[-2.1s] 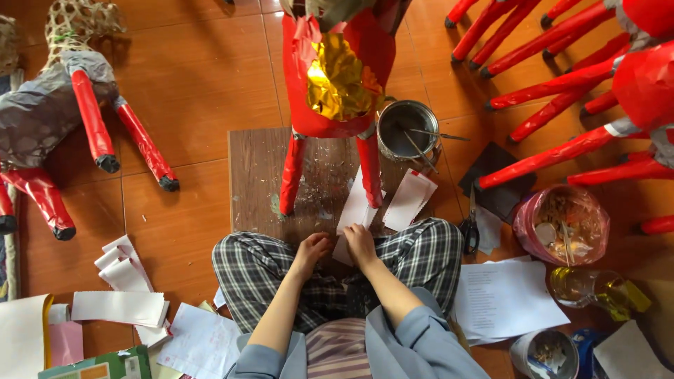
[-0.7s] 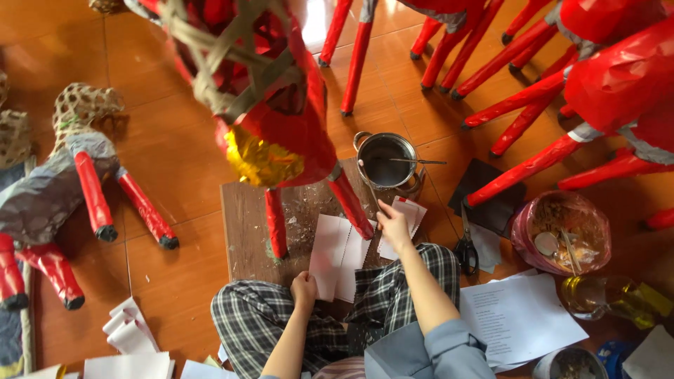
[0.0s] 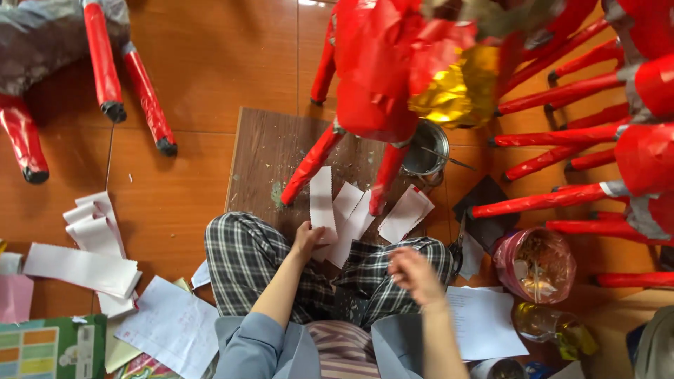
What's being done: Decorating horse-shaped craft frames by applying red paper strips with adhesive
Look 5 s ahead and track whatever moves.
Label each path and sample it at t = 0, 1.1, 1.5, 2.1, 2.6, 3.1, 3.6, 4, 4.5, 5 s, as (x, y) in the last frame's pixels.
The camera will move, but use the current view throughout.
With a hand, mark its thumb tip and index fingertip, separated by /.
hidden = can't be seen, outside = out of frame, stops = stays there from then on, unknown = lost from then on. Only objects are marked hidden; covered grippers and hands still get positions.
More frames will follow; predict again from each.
red paper strip with white back: (322, 204) (320, 211) (318, 211) (318, 211) (319, 208) (322, 203) (352, 227) (441, 153) outside outside
thin glue brush: hidden (342, 270) (329, 197) (343, 219) (336, 213) (433, 165) (443, 185) stops
left hand: (326, 226)/(320, 225) (315, 233)/(311, 235) (314, 237)/(313, 236) (309, 242)/(306, 228) (315, 242)/(319, 234) (326, 212)/(325, 212) (357, 225)/(353, 207) (305, 163)/(306, 159) outside outside
right hand: (398, 252)/(392, 248) (358, 299)/(350, 284) (340, 224)/(337, 211) (348, 230)/(344, 228) (354, 245)/(350, 229) (428, 186)/(426, 175) (377, 219)/(378, 216) outside/(654, 165) outside outside

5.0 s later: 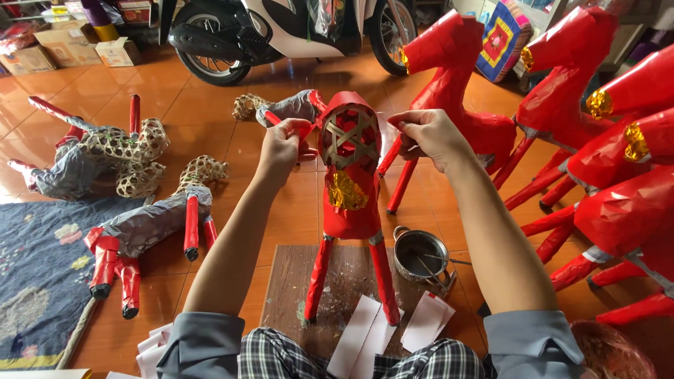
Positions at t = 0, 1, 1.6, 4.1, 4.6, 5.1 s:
red paper strip with white back: (354, 336) (354, 336) (354, 336) hidden hidden (336, 309)
thin glue brush: (428, 268) hidden hidden hidden hidden (398, 280)
left hand: (297, 132)/(310, 123) (329, 143)/(335, 128) (315, 158)/(327, 145) unknown
right hand: (398, 124)/(390, 118) (377, 143)/(372, 132) (385, 165)/(379, 139) unknown

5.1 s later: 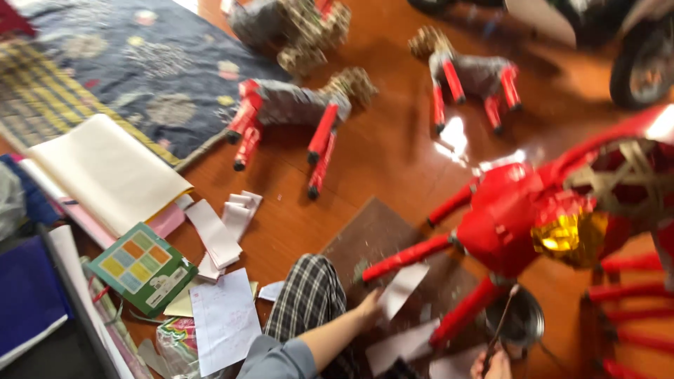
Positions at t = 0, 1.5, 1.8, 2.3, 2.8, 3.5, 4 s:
red paper strip with white back: (401, 291) (390, 318) (395, 317) (394, 320) (404, 319) (408, 315) (433, 321)
thin glue brush: (499, 328) (388, 374) (416, 356) (418, 308) (435, 320) (449, 319) outside
left hand: (392, 302)/(392, 288) (378, 331)/(375, 334) (385, 331)/(384, 340) (378, 334)/(376, 341) (395, 330)/(394, 337) (400, 323)/(403, 325) (430, 308)/(437, 311)
right hand: (497, 346)/(486, 354) outside outside (411, 338)/(414, 325) (427, 353)/(432, 333) (436, 355)/(443, 336) outside

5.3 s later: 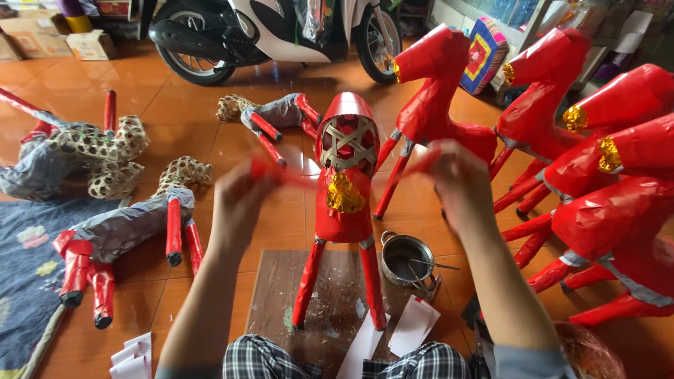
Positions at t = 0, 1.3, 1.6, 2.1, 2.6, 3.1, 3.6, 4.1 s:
red paper strip with white back: (342, 183) (348, 125) (350, 126) (351, 124) (347, 143) stops
left hand: (275, 174)/(280, 180) (321, 130)/(325, 146) (330, 129)/(321, 132) (334, 157)/(335, 137) (279, 219)/(281, 203) (317, 342)/(321, 340) outside/(336, 362) (337, 367)/(339, 370)
right hand: (420, 161)/(416, 165) (378, 138)/(368, 148) (378, 142)/(377, 139) (365, 162)/(373, 142) (415, 230)/(417, 217) (346, 367)/(348, 369) (395, 311)/(399, 316) (429, 293)/(423, 279)

